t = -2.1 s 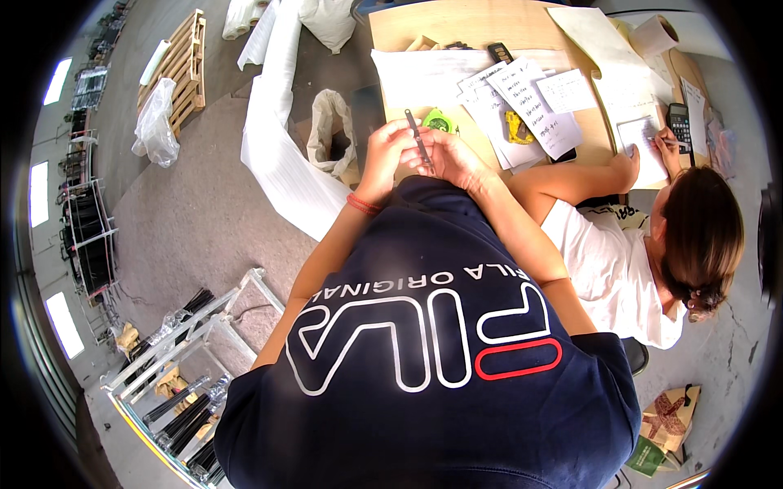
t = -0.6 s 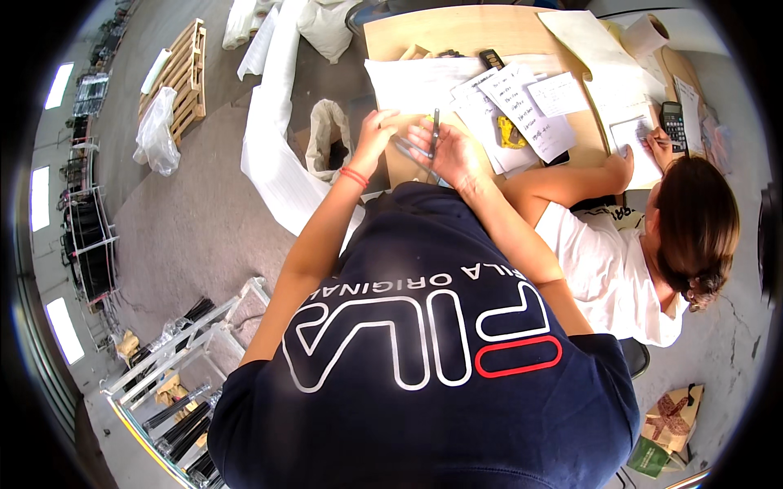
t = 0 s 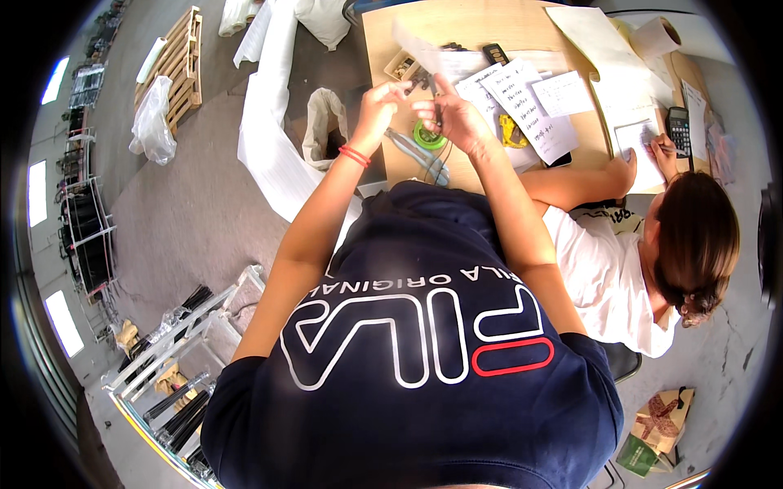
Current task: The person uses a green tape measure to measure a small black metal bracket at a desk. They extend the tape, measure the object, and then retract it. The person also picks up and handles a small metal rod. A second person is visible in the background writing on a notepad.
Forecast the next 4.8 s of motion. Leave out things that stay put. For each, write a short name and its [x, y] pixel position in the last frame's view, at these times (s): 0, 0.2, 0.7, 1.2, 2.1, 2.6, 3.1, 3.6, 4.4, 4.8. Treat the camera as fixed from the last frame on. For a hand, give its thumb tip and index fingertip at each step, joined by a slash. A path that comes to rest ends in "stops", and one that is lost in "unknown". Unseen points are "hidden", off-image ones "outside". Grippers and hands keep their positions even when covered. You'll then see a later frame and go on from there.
black metal hinged bracket: [437, 104] [454, 101] [454, 104] [454, 107] [440, 116] [413, 140] [413, 143] [414, 139] [421, 131] [420, 132]
black metal hinged bracket: [416, 83] [416, 83] [418, 81] [414, 97] [423, 117] [396, 145] [395, 148] [395, 144] [405, 131] [405, 132]
white foam sheet: [431, 59] [460, 53] [461, 57] [461, 58] [424, 77] stops
left hand: [394, 107]/[406, 95] [398, 116]/[410, 99] [417, 110]/[414, 94] [405, 114]/[414, 109] [386, 161]/[401, 149] [389, 131]/[401, 119] [391, 136]/[401, 122] [393, 137]/[399, 118] [411, 160]/[401, 113] [409, 158]/[402, 113]
right hand: [438, 98]/[436, 79] [457, 95]/[455, 79] [461, 97]/[453, 85] [460, 100]/[450, 89] [429, 115]/[417, 105] [413, 128]/[392, 141] [421, 124]/[390, 144] [423, 119]/[390, 137] [431, 112]/[398, 122] [431, 113]/[396, 122]

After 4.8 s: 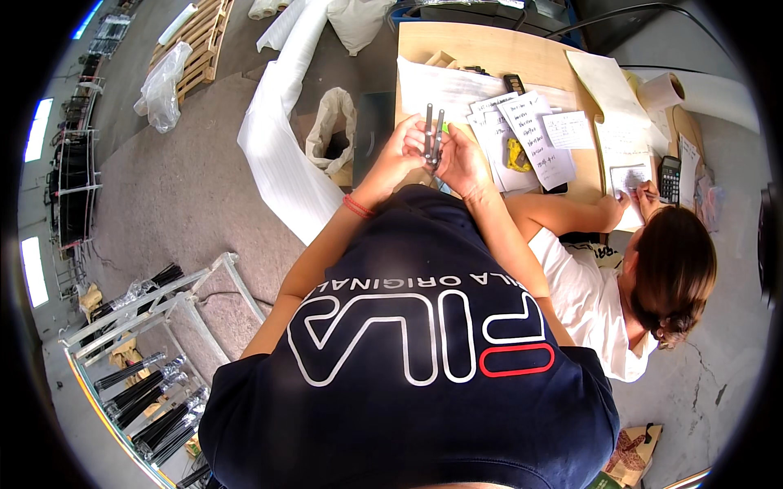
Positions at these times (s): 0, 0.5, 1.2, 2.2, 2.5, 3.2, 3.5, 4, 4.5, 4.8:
left hand: [424, 159]/[425, 117] [419, 159]/[423, 117] [416, 151]/[424, 130] [434, 163]/[432, 145] [431, 163]/[432, 152] [426, 161]/[426, 149] [425, 159]/[426, 151] [422, 159]/[419, 143] [427, 167]/[430, 152] [431, 171]/[433, 159]
right hand: [451, 123]/[418, 124] [452, 123]/[419, 125] [454, 123]/[426, 122] [456, 124]/[437, 118] [452, 124]/[428, 121] [451, 125]/[423, 121] [451, 124]/[421, 120] [456, 123]/[423, 126] [455, 124]/[423, 125] [449, 125]/[414, 127]

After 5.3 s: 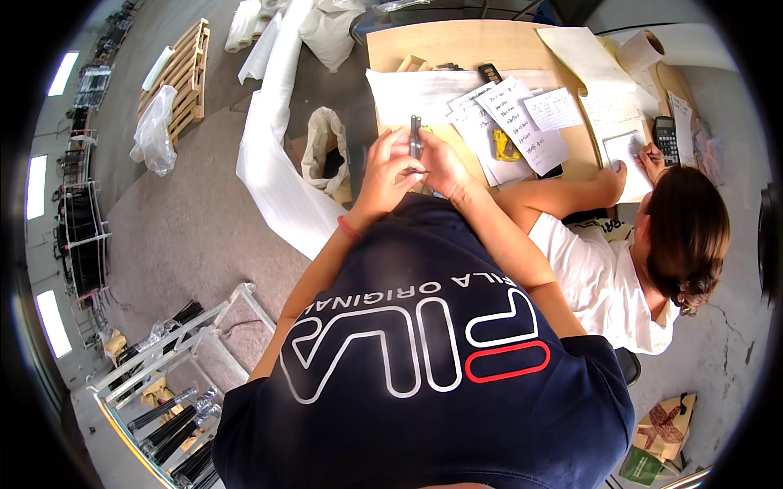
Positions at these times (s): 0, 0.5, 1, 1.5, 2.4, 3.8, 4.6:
black metal hinged bracket: [417, 142] [411, 153] [406, 170] stops
black metal hinged bracket: [414, 142] [406, 153] [402, 171] [401, 170] [409, 162] stops
left hand: [419, 177]/[418, 169] [397, 156]/[394, 138] [394, 162]/[392, 141] [390, 161]/[390, 144] [399, 153]/[403, 130] [387, 152]/[392, 137] [391, 148]/[395, 136]
right hand: [423, 129]/[396, 135] [415, 137]/[390, 149] [405, 149]/[388, 167] [402, 153]/[387, 173] [407, 147]/[394, 162] [398, 150]/[388, 169] [400, 152]/[391, 181]

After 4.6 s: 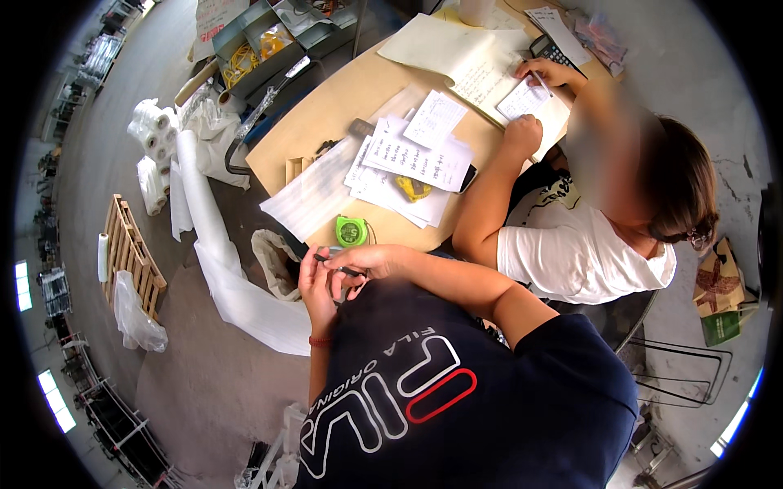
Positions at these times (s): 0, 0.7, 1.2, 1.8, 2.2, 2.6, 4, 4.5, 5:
black metal hinged bracket: [341, 267] [340, 262] [339, 263] [333, 262] [331, 267] [336, 263] [334, 224] [325, 247] [314, 240]
black metal hinged bracket: [339, 268] [337, 263] [337, 265] [331, 263] [328, 268] [334, 264] [332, 225] [323, 248] [311, 242]
left hand: [319, 261]/[316, 246] [313, 258]/[315, 247] [314, 260]/[316, 249] [308, 260]/[310, 250] [303, 261]/[304, 251] [310, 260]/[308, 249] [318, 216]/[333, 211] [308, 239]/[323, 233] [294, 234]/[306, 227]
right hand: [326, 264]/[336, 293] [327, 252]/[325, 269] [329, 252]/[326, 270] [332, 256]/[327, 270] [325, 258]/[323, 277] [329, 260]/[330, 274] [337, 213]/[327, 225] [326, 238]/[328, 258] [330, 227]/[318, 247]

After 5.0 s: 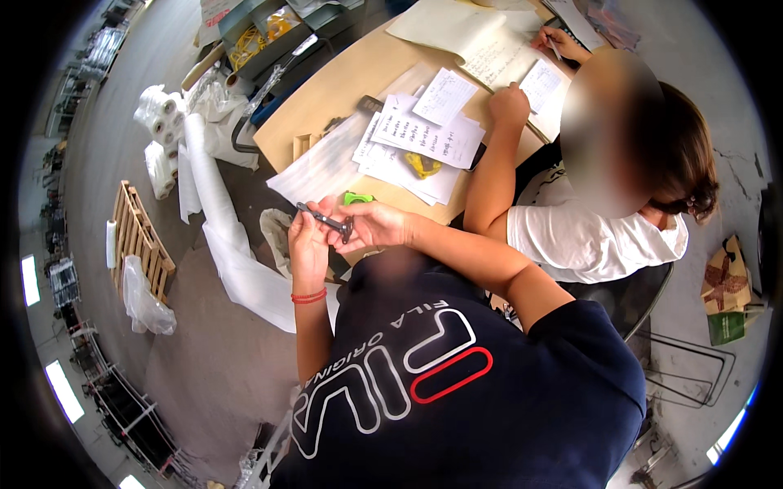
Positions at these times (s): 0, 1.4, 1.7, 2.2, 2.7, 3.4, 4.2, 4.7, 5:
black metal hinged bracket: [324, 220] [317, 231] [322, 230] [328, 227] [335, 224] [353, 204] [400, 164] stops
black metal hinged bracket: [322, 221] [316, 234] [320, 233] [326, 231] [332, 228] [348, 209] [393, 168] stops
left hand: [305, 213]/[316, 207] [307, 229]/[312, 212] [316, 226]/[322, 212] [323, 227]/[329, 214] [337, 230]/[338, 214] [355, 212]/[359, 195] [396, 165]/[401, 152] [400, 169]/[404, 156] [398, 165]/[403, 158]
right hand: [340, 208]/[328, 227] [349, 227]/[346, 229] [345, 227]/[338, 241] [348, 227]/[340, 233] [352, 233]/[344, 232] [377, 201]/[363, 216] [429, 170]/[405, 178] [428, 177]/[410, 182] [424, 178]/[410, 181]

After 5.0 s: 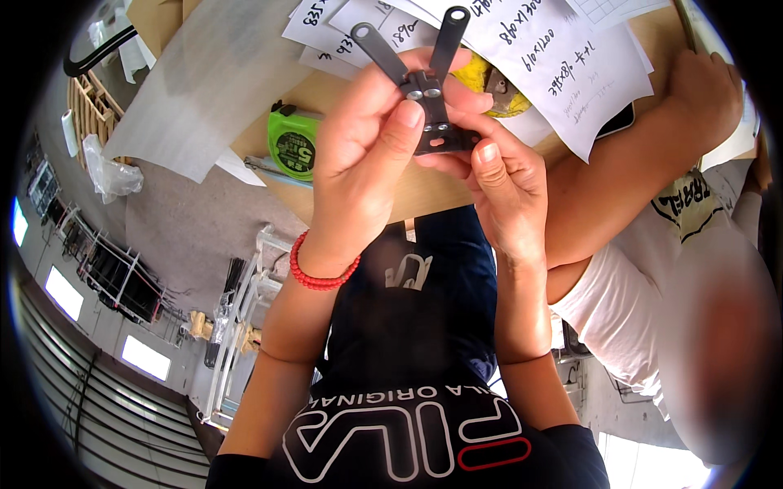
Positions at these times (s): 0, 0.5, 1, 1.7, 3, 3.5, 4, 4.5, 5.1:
black metal hinged bracket: [436, 79] [439, 73] [438, 69] [438, 87] [402, 85] [360, 94] [325, 148] [306, 179] [317, 189]
black metal hinged bracket: [406, 81] [413, 74] [413, 66] [416, 79] [379, 85] [337, 103] [307, 150] [284, 182] [301, 191]
left hand: [420, 101]/[446, 54] [411, 90]/[450, 42] [404, 72]/[445, 32] [422, 87]/[472, 72] [412, 146]/[436, 57] [365, 158]/[400, 69] [288, 182]/[357, 138] [287, 205]/[326, 172] [292, 210]/[326, 174]
right hand: [485, 136]/[442, 105] [486, 137]/[446, 111] [463, 141]/[444, 113] [437, 172]/[462, 116] [409, 165]/[424, 129] [379, 179]/[402, 142] [378, 214]/[395, 191] [359, 217]/[360, 168] [357, 207]/[348, 181]

